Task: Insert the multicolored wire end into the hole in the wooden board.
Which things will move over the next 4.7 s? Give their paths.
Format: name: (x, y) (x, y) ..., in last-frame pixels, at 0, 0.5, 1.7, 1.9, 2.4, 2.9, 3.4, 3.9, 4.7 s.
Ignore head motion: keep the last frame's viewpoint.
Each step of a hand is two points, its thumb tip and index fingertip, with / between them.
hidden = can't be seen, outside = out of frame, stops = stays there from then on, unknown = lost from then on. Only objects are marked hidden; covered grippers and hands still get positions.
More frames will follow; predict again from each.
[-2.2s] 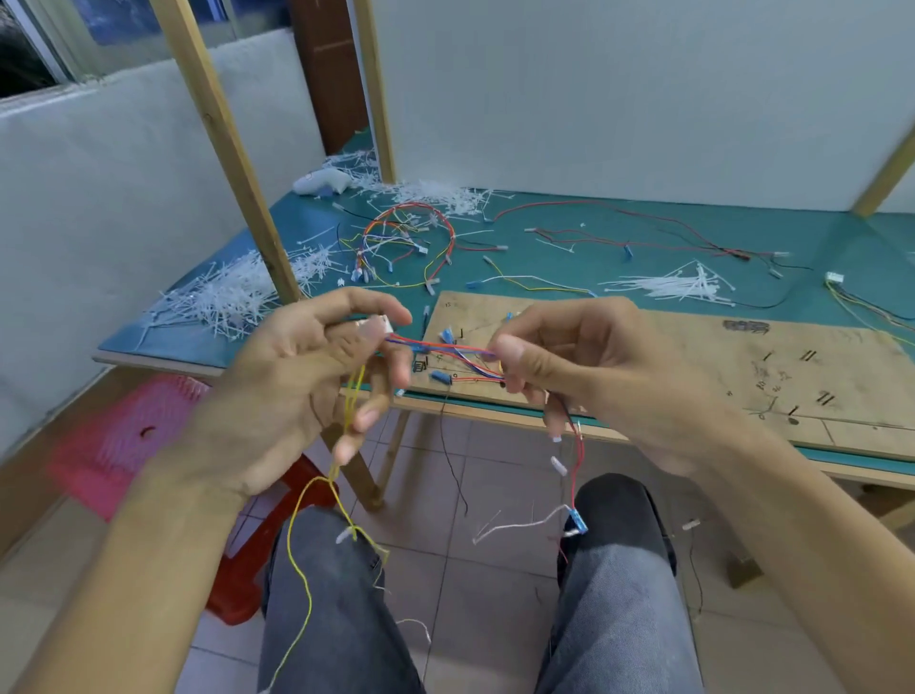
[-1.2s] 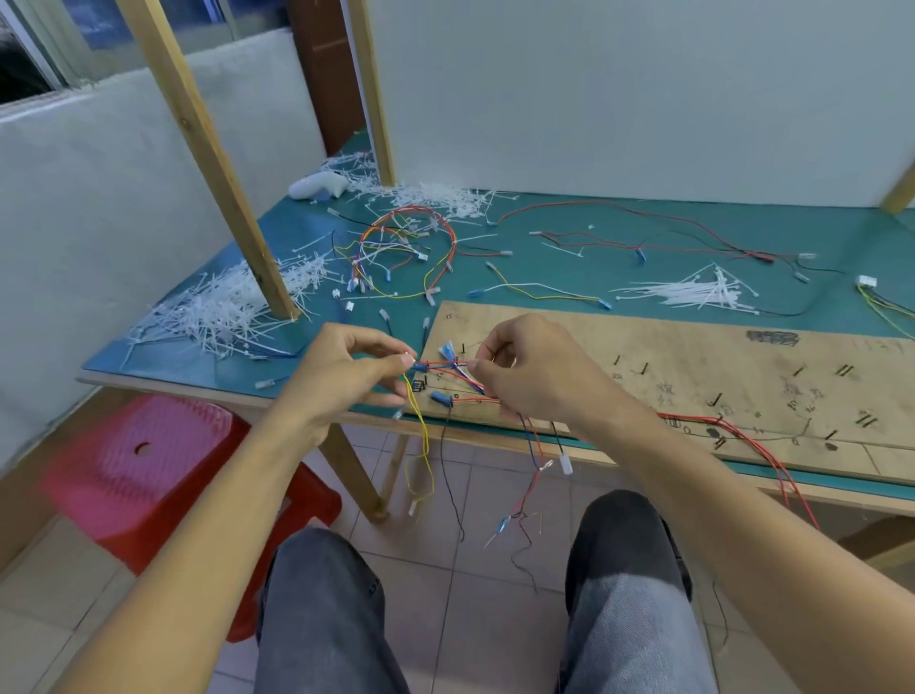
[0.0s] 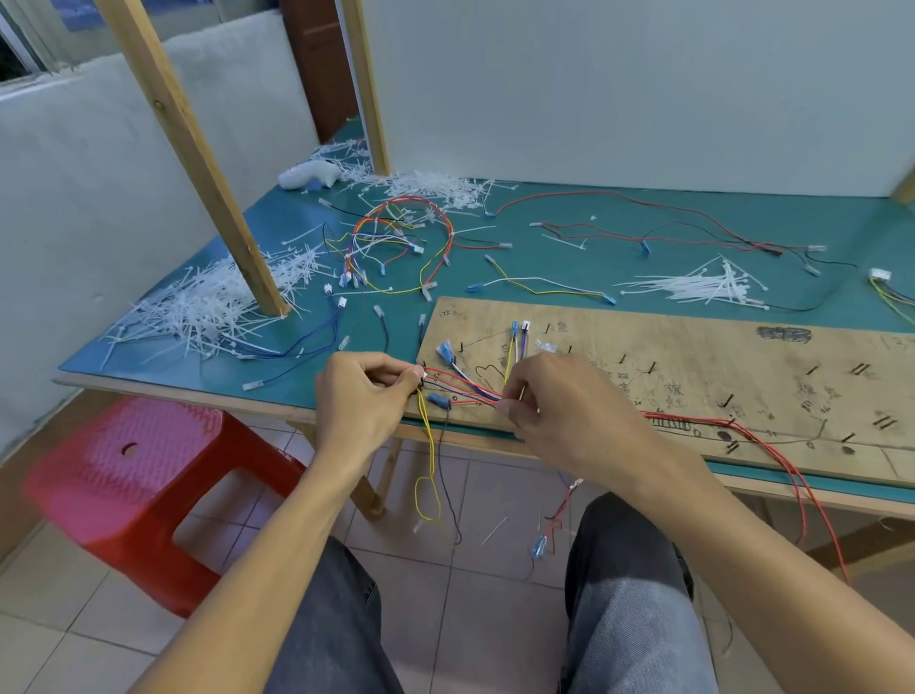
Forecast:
multicolored wire harness with white connector: (457, 385) (468, 403) (512, 405) (512, 403) (515, 403) (532, 404) stops
left hand: (420, 368)/(419, 375) (420, 368)/(418, 375) (417, 373)/(418, 368) (415, 373)/(422, 372) (630, 461)/(628, 403) (612, 497)/(614, 412) (673, 464)/(631, 439) (614, 500)/(627, 498) (654, 493)/(646, 518)
right hand: (501, 403)/(509, 412) (529, 436)/(536, 454) (759, 489)/(719, 464) (754, 475)/(724, 457) (734, 430)/(718, 426) (673, 346)/(669, 350) (657, 351)/(657, 341) stops

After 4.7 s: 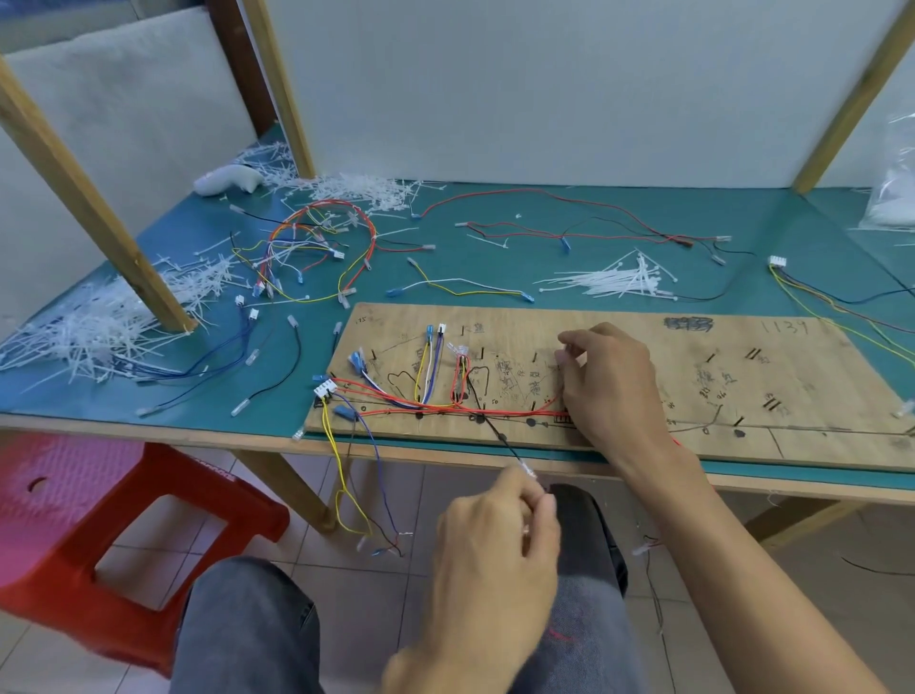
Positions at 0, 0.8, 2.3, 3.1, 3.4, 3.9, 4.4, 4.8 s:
left hand: (548, 492)/(541, 519) (482, 460)/(485, 489) (467, 332)/(475, 333) (464, 343)/(466, 336) (478, 357)/(476, 335) (475, 356)/(486, 350) (532, 428)/(539, 419) (546, 427)/(548, 387)
right hand: (565, 348)/(565, 336) (545, 388)/(525, 381) (477, 385)/(481, 396) (475, 400)/(471, 413) (501, 429)/(482, 440) (590, 482)/(564, 481) (640, 455)/(650, 477) (639, 405)/(644, 406)

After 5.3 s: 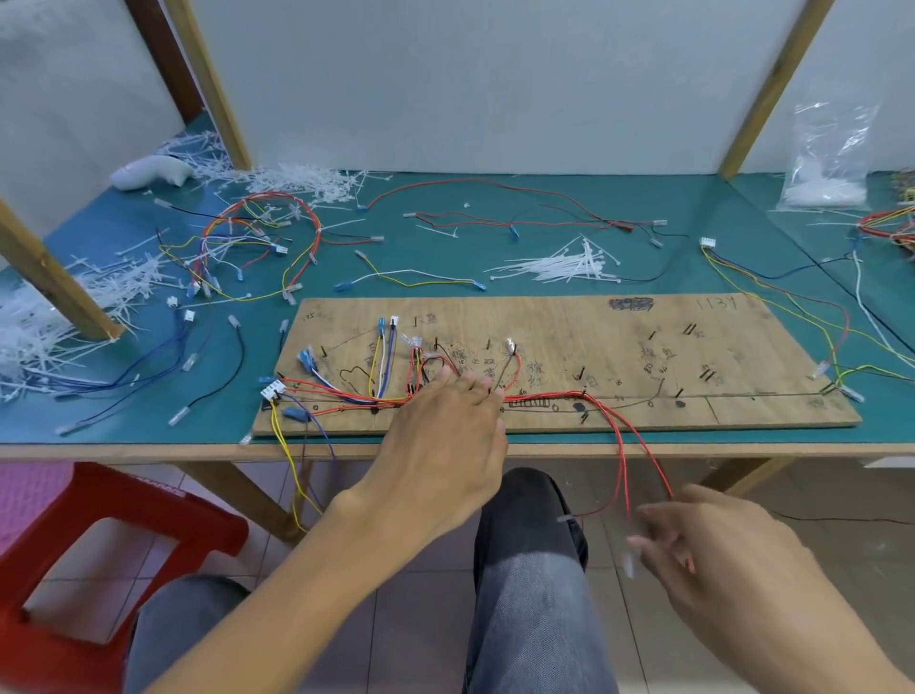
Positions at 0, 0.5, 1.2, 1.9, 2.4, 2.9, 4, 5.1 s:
multicolored wire harness with white connector: (395, 402) (391, 403) (380, 404) (378, 404) (375, 405) (374, 405) (390, 404) (391, 399)
left hand: (499, 410)/(502, 372) (495, 413)/(499, 372) (300, 471)/(311, 465) (293, 477)/(326, 456) (330, 476)/(351, 416) (370, 469)/(365, 415) (388, 459)/(378, 397) (390, 451)/(368, 394)
right hand: (622, 527)/(661, 543) (575, 390)/(573, 389) (428, 485)/(427, 481) (373, 482)/(373, 506) (448, 508)/(428, 489) (458, 427)/(455, 424) (473, 437)/(461, 436) (397, 301)/(394, 305)

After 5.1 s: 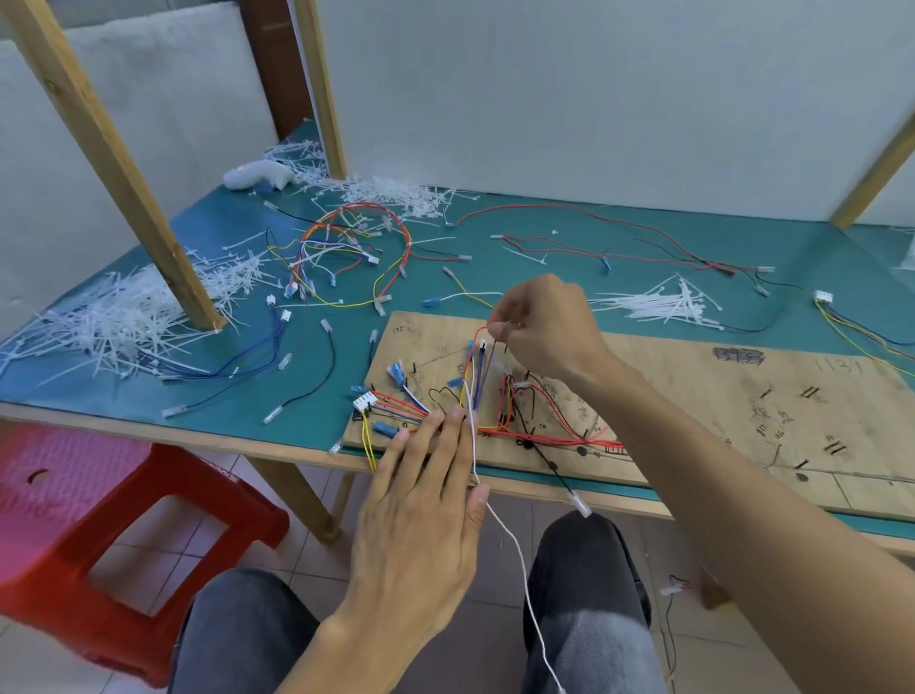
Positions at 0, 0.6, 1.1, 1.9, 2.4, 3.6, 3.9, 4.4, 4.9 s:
multicolored wire harness with white connector: (480, 426) (474, 427) (472, 429) (425, 416) (422, 405) (490, 433) stops
left hand: (478, 482)/(458, 418) (476, 477)/(464, 424) (463, 362)/(446, 373) (425, 354)/(421, 355) (415, 366)/(421, 362) (445, 476)/(467, 424) stops
right hand: (494, 326)/(492, 329) (488, 340)/(484, 337) (474, 337)/(485, 329) (411, 362)/(453, 384) (426, 415)/(427, 429) (663, 529)/(668, 548) (718, 464)/(707, 469) (683, 434)/(678, 425) (672, 419)/(684, 429)

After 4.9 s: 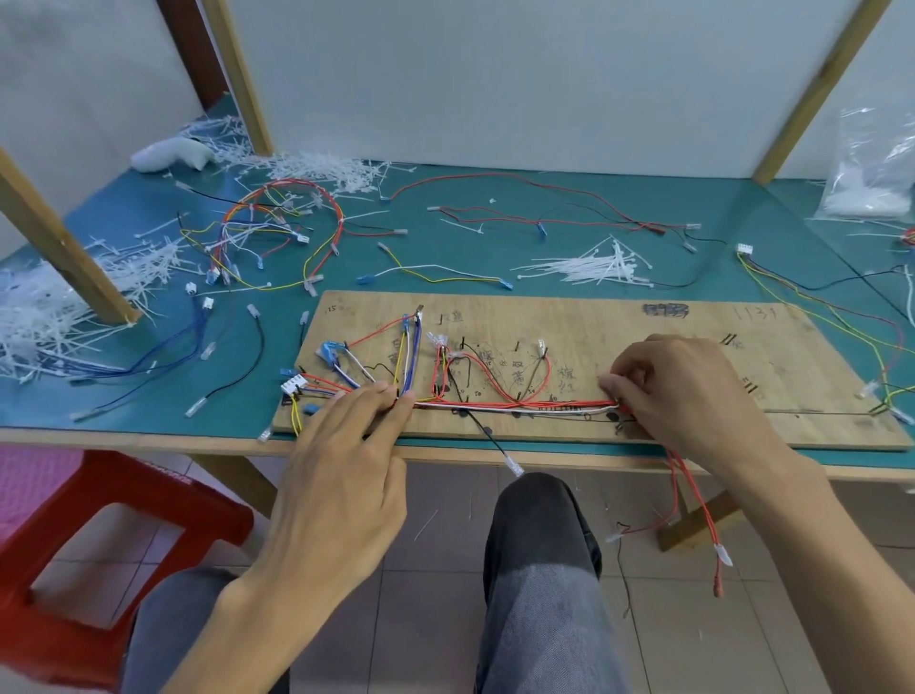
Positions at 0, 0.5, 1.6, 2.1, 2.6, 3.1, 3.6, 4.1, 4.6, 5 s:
multicolored wire harness with white connector: (423, 403) (416, 405) (409, 403) (404, 405) (398, 407) (406, 409) (410, 404) (413, 403) (412, 403) (398, 402)
left hand: (383, 453)/(403, 396) (304, 451)/(298, 451) (291, 472)/(278, 458) (287, 473)/(308, 455) (279, 486)/(295, 446) (292, 473)/(309, 425) (453, 495)/(493, 408) (484, 489)/(507, 399) (494, 459)/(511, 407) (515, 346)/(505, 336)
right hand: (601, 375)/(614, 384) (629, 389)/(631, 366) (309, 513)/(308, 525) (322, 552)/(305, 530) (397, 623)/(366, 603) (541, 570)/(523, 550) (614, 462)/(592, 438) (571, 363)/(563, 358) (522, 340)/(516, 340) (523, 338)/(518, 338)

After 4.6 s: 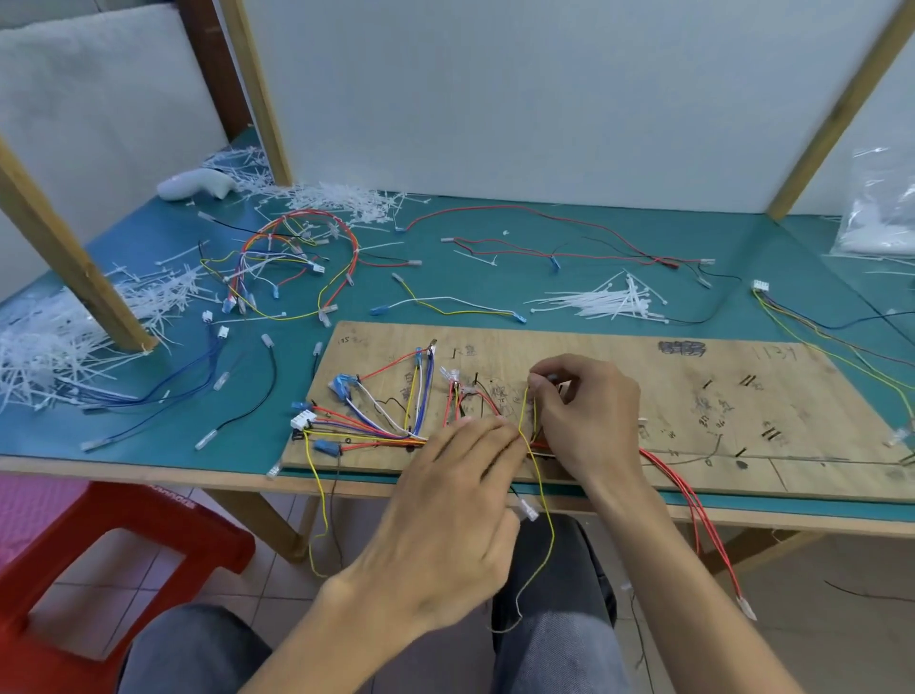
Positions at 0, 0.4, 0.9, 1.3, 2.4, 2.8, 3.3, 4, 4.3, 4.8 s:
multicolored wire harness with white connector: (423, 441) (408, 439) (472, 444) (468, 443) (542, 445) (412, 443) (414, 442) (414, 445) (418, 442) (423, 442)
left hand: (507, 505)/(524, 449) (528, 384)/(518, 373) (514, 369)/(509, 365) (514, 390)/(524, 385) (543, 448)/(538, 427) (542, 456)/(541, 450) (522, 475)/(535, 450) (523, 475)/(532, 453) (522, 483)/(533, 455) (533, 467)/(543, 439)
right hand: (536, 378)/(530, 377) (537, 376)/(532, 375) (533, 382)/(532, 372) (537, 390)/(525, 375) (528, 469)/(536, 497) (563, 482)/(569, 484) (647, 416)/(657, 419) (683, 511)/(697, 532) (615, 462)/(622, 461) (628, 351)/(641, 362)

